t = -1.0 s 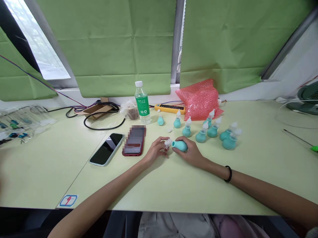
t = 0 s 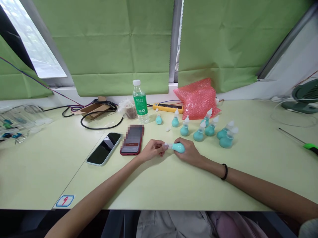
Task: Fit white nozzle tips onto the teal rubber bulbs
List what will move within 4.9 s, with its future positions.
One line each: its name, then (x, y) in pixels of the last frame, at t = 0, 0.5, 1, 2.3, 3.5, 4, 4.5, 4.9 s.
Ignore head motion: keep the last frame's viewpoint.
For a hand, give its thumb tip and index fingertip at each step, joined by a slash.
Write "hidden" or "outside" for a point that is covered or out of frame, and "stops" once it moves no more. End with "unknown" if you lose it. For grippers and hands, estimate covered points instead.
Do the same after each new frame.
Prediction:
teal rubber bulb: (179, 147) (179, 147) (181, 146) (190, 149) (189, 154) (186, 155) (173, 123) (170, 121)
translucent white nozzle: (168, 147) (169, 147) (172, 147) (177, 147) (177, 154) (176, 146) (173, 113) (171, 112)
left hand: (169, 147)/(169, 152) (169, 150)/(169, 153) (173, 151)/(178, 146) (172, 148)/(171, 142) (175, 158)/(177, 155) (178, 148)/(178, 145) (175, 115)/(169, 119) (173, 114)/(168, 116)
right hand: (177, 150)/(175, 146) (177, 153)/(174, 150) (177, 156)/(176, 153) (185, 152)/(184, 151) (186, 158)/(184, 157) (179, 161)/(178, 155) (184, 150)/(183, 140) (183, 151)/(181, 144)

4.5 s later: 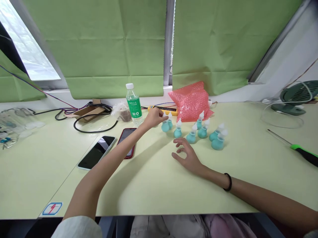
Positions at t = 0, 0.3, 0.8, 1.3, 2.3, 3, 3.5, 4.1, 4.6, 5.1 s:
teal rubber bulb: (153, 124) (153, 124) (153, 124) (154, 124) (150, 128) stops
teal rubber bulb: (191, 138) (191, 138) (191, 138) (191, 138) (192, 138) (174, 158) (176, 159) (177, 161) (176, 158) (176, 157)
translucent white nozzle: (194, 129) (194, 129) (194, 129) (194, 129) hidden (166, 152) (165, 153) stops
left hand: (167, 119)/(161, 122) (165, 117)/(161, 119) (164, 107)/(161, 113) (157, 121)/(157, 117) (152, 127)/(147, 118) (165, 151)/(160, 156) (161, 147)/(159, 158) (161, 150)/(156, 156) (156, 148)/(162, 146) (167, 155)/(168, 155)
right hand: (175, 153)/(174, 143) (175, 155)/(173, 147) (174, 155)/(172, 147) (174, 155)/(172, 147) (187, 137)/(190, 125) (169, 160)/(165, 143) (169, 161)/(165, 151) (171, 162)/(167, 154) (172, 158)/(167, 152) (171, 158)/(168, 153)

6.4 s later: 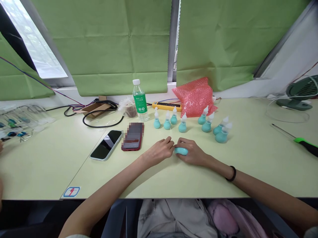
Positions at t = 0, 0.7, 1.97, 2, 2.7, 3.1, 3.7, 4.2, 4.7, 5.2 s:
teal rubber bulb: (181, 151) (183, 149) (184, 147) (184, 147) (181, 153) (185, 139) (179, 139) stops
teal rubber bulb: (182, 128) (182, 128) (182, 128) (182, 128) (182, 128) (182, 128) (182, 128) (182, 128) (185, 125) (186, 147)
translucent white nozzle: (172, 149) (172, 149) (170, 144) (170, 143) (170, 152) (166, 140) (167, 142) stops
translucent white nozzle: (184, 118) (184, 118) (184, 118) (184, 118) (184, 118) (184, 118) (184, 118) (184, 118) (188, 117) (177, 137)
left hand: (168, 148)/(169, 151) (169, 145)/(171, 143) (160, 136)/(164, 131) (162, 135)/(165, 131) (175, 143)/(166, 153) (163, 131)/(163, 137) (159, 139)/(164, 134) (162, 140)/(165, 134) (163, 139)/(165, 135) (164, 136)/(165, 136)
right hand: (179, 152)/(175, 151) (179, 152)/(175, 148) (176, 150)/(175, 145) (176, 150)/(175, 145) (175, 157)/(175, 157) (180, 140)/(178, 138) (180, 139)/(177, 134) (184, 132)/(182, 122) (184, 132)/(184, 121) (182, 150)/(178, 145)

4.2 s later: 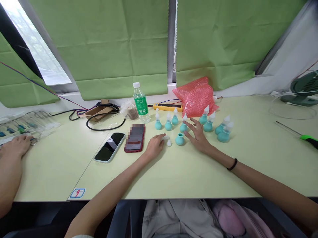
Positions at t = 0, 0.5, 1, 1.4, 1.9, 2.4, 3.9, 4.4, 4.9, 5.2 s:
teal rubber bulb: (184, 128) (186, 126) (187, 147) (185, 155) (187, 151) (185, 148) (186, 151) (185, 152) (183, 155) (199, 130)
translucent white nozzle: (185, 118) (189, 117) (178, 137) (173, 148) (177, 147) (176, 141) (177, 143) (173, 148) (171, 148) (175, 141)
left hand: (164, 141)/(167, 135) (165, 140)/(167, 136) (165, 137)/(166, 137) (173, 139)/(168, 152) (159, 137)/(160, 133) (164, 138)/(164, 132) (176, 145)/(176, 151) (179, 148)/(174, 151) (172, 142)/(166, 151) (172, 137)/(175, 144)
right hand: (185, 133)/(183, 123) (186, 132)/(185, 121) (184, 151)/(180, 146) (180, 156)/(178, 156) (181, 152)/(180, 145) (180, 149)/(179, 142) (180, 151)/(184, 148) (178, 154)/(178, 150) (178, 159)/(176, 156) (193, 131)/(193, 126)

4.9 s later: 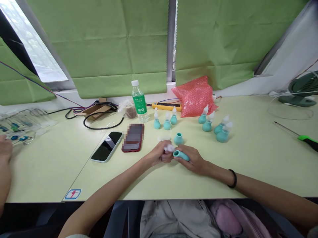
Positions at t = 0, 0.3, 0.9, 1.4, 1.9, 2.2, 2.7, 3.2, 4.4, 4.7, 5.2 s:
teal rubber bulb: (182, 155) (198, 130) (187, 135) stops
translucent white nozzle: (169, 149) (173, 141) (173, 146) (178, 147) (179, 146) (179, 147) (180, 146) (180, 146) (177, 148) (177, 147) (168, 150)
left hand: (171, 142)/(165, 151) (171, 137)/(173, 144) (172, 139)/(170, 152) (177, 148)/(180, 142) (176, 148)/(178, 148) (176, 149)/(177, 147) (176, 149)/(177, 144) (174, 147)/(176, 146) (162, 143)/(163, 144) (161, 142)/(164, 141) (156, 136)/(160, 133)
right hand: (176, 159)/(174, 156) (192, 131)/(192, 126) (186, 139)/(188, 128) (179, 151)/(177, 145) (179, 150)/(177, 145) (180, 151)/(177, 145) (180, 150)/(178, 145) (180, 150)/(178, 145) (177, 152)/(176, 146) (178, 151)/(175, 144) (176, 156)/(172, 151)

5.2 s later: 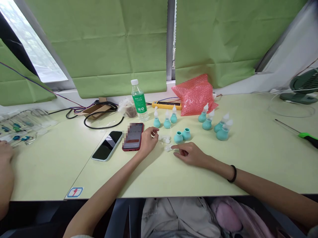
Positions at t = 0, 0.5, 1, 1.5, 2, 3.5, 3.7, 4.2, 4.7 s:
teal rubber bulb: (157, 123) (157, 123) (157, 123) (157, 123) (171, 142) (181, 154) (180, 155) (186, 150) (186, 149)
white nozzle tip: (156, 112) (156, 112) (156, 112) (160, 115) (166, 122) (162, 129) (162, 133) hidden hidden
left hand: (156, 134)/(160, 131) (159, 139)/(163, 134) (161, 147)/(161, 147) (161, 112)/(156, 105) (170, 127)/(171, 125) (165, 132)/(164, 128) (164, 135)/(163, 133) (180, 147)/(184, 140) (178, 145)/(182, 141)
right hand: (176, 154)/(172, 149) (176, 154)/(171, 145) (176, 155)/(171, 148) (175, 155)/(172, 149) (179, 156)/(176, 137) (177, 150)/(182, 157) (175, 155)/(182, 158) (178, 150)/(179, 147) (181, 148)/(181, 148)

